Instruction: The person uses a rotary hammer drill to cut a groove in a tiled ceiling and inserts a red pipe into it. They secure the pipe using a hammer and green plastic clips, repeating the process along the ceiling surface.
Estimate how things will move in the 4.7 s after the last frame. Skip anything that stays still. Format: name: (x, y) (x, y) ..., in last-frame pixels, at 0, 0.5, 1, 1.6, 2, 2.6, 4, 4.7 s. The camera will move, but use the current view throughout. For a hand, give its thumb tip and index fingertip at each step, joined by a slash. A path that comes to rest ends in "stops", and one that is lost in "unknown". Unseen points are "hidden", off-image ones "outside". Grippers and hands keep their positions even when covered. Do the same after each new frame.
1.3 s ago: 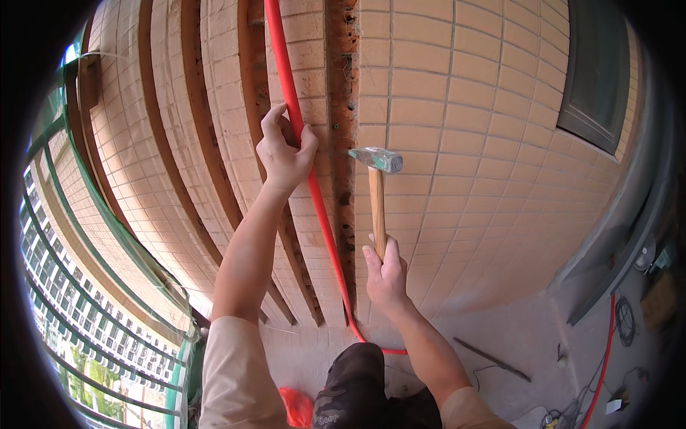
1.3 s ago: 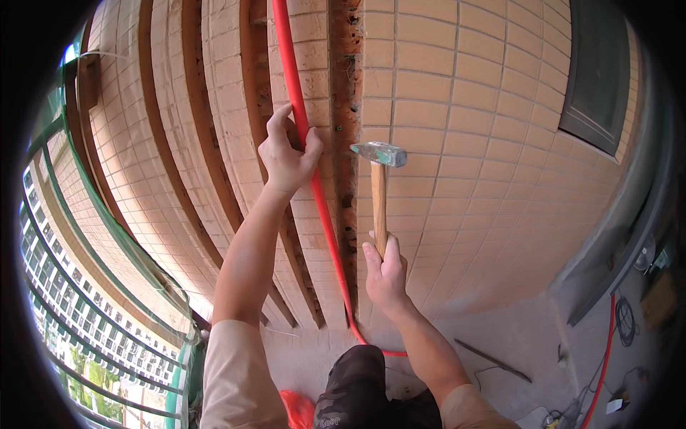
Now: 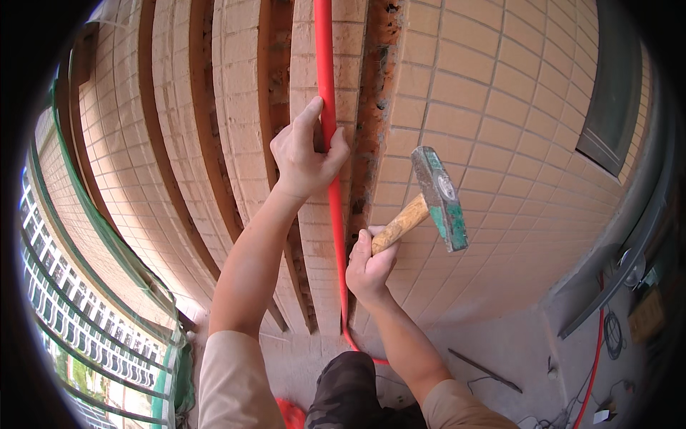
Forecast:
wooden-handled hammer: (409, 217) (374, 170) (445, 231) (593, 284) (596, 318) (545, 186) outside outside
long red pipe: (336, 204) (334, 205) (322, 151) (254, 100) stops
left hand: (336, 130)/(321, 98) (334, 133)/(319, 102) (341, 177)/(315, 156) outside unknown
right hand: (359, 231)/(368, 229) (352, 220)/(358, 221) (422, 279)/(427, 279) (581, 312)/(580, 321) (585, 341)/(578, 359) (551, 214)/(542, 237) outside outside

